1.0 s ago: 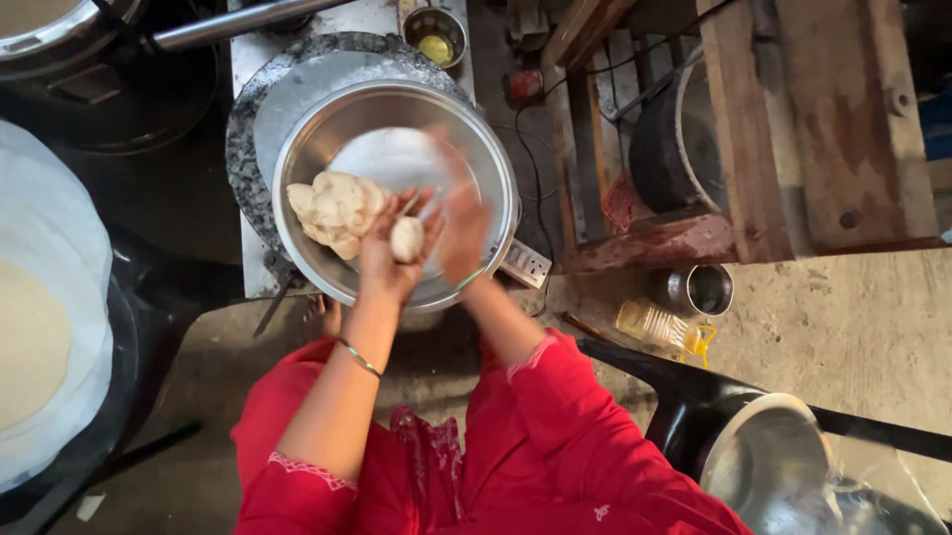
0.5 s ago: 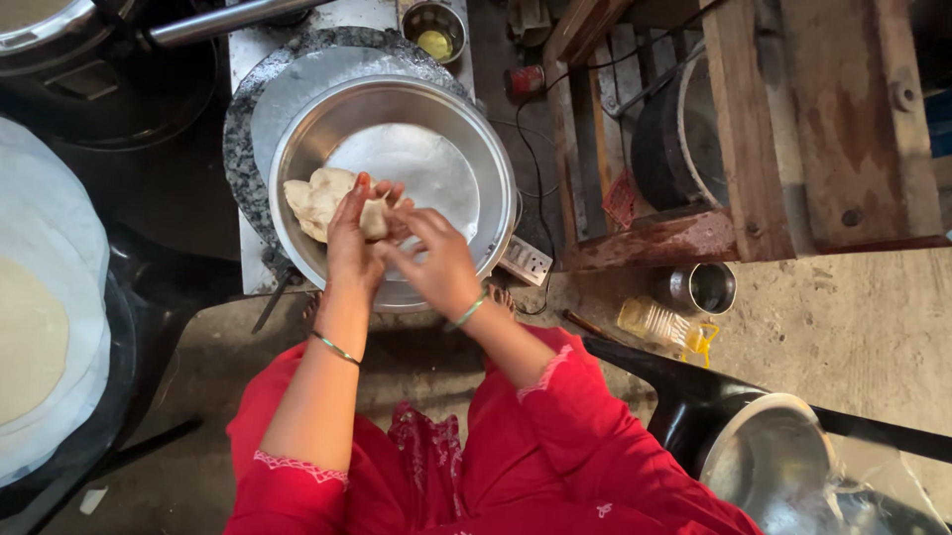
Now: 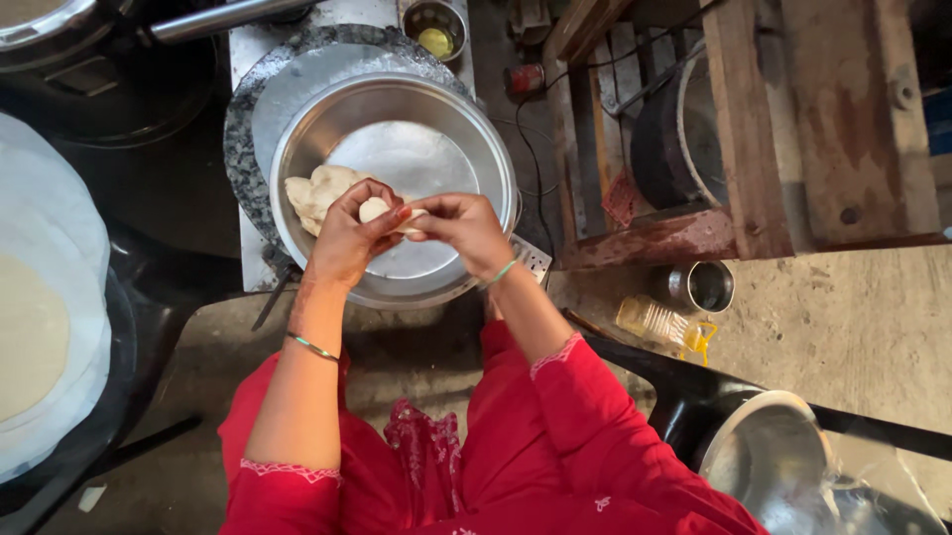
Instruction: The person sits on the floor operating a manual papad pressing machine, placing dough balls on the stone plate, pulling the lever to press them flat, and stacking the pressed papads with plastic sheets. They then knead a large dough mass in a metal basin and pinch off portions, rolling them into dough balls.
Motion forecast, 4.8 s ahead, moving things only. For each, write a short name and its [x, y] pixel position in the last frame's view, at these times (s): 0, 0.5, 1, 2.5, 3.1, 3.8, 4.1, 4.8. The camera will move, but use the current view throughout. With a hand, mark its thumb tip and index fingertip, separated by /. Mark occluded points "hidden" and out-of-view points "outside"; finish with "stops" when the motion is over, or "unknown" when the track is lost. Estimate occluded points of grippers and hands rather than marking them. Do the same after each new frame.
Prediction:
large dough mass: [318, 198] [366, 208] [305, 195] stops
small dough ball: [378, 213] [314, 190] [464, 204] [411, 139] stops
small dough ball: hidden hidden hidden hidden [378, 185] [385, 196] [390, 204] [378, 206]
left hand: [402, 211]/[390, 208] [337, 178]/[332, 167] [355, 186]/[359, 160] [391, 173]/[384, 149] [395, 177]/[390, 160] [380, 163]/[383, 181] [418, 210]/[410, 213] [367, 165]/[388, 186]
right hand: [416, 221]/[409, 211] [383, 229]/[379, 196] [463, 145]/[451, 171] [441, 182]/[410, 184] [390, 193]/[388, 176] [394, 205]/[391, 182] [403, 198]/[402, 190] [380, 200]/[379, 183]

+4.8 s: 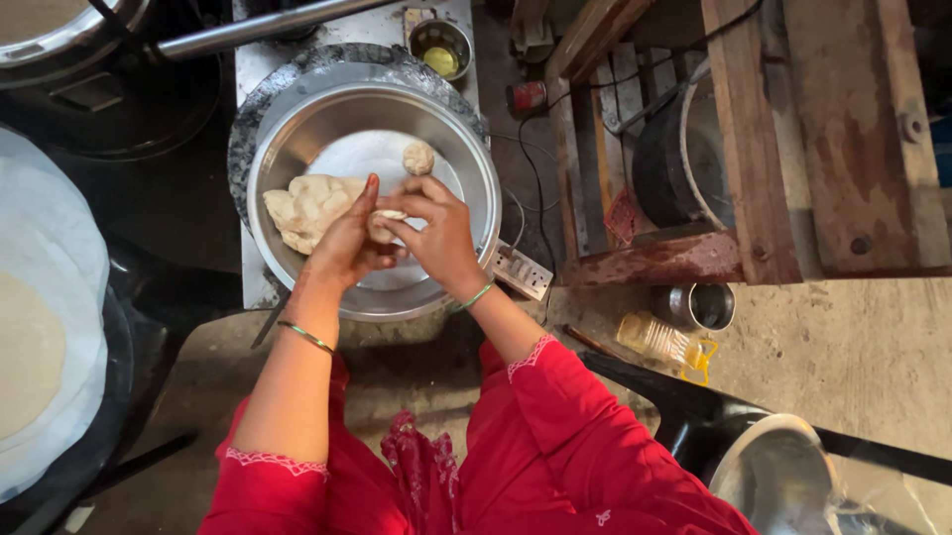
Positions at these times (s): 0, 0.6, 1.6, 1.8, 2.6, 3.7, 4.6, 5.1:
large dough mass: [309, 211] [338, 218] [346, 216] [344, 218] [307, 207] stops
small dough ball: [382, 224] [284, 186] [394, 177] [334, 147] stops
piece of dough: hidden hidden hidden hidden [411, 262] [387, 199] [342, 188] [381, 215]
left hand: [371, 184]/[392, 204] [315, 169]/[303, 167] [280, 175]/[306, 153] [330, 198]/[328, 164] [368, 227]/[376, 204] [382, 215]/[396, 175] [360, 178]/[362, 183] [394, 217]/[385, 215]
right hand: [385, 221]/[385, 203] [348, 249]/[358, 217] [413, 143]/[411, 127] [355, 219]/[389, 144] [405, 228]/[383, 241] [400, 202]/[395, 184] [376, 244]/[371, 201] [402, 222]/[401, 190]

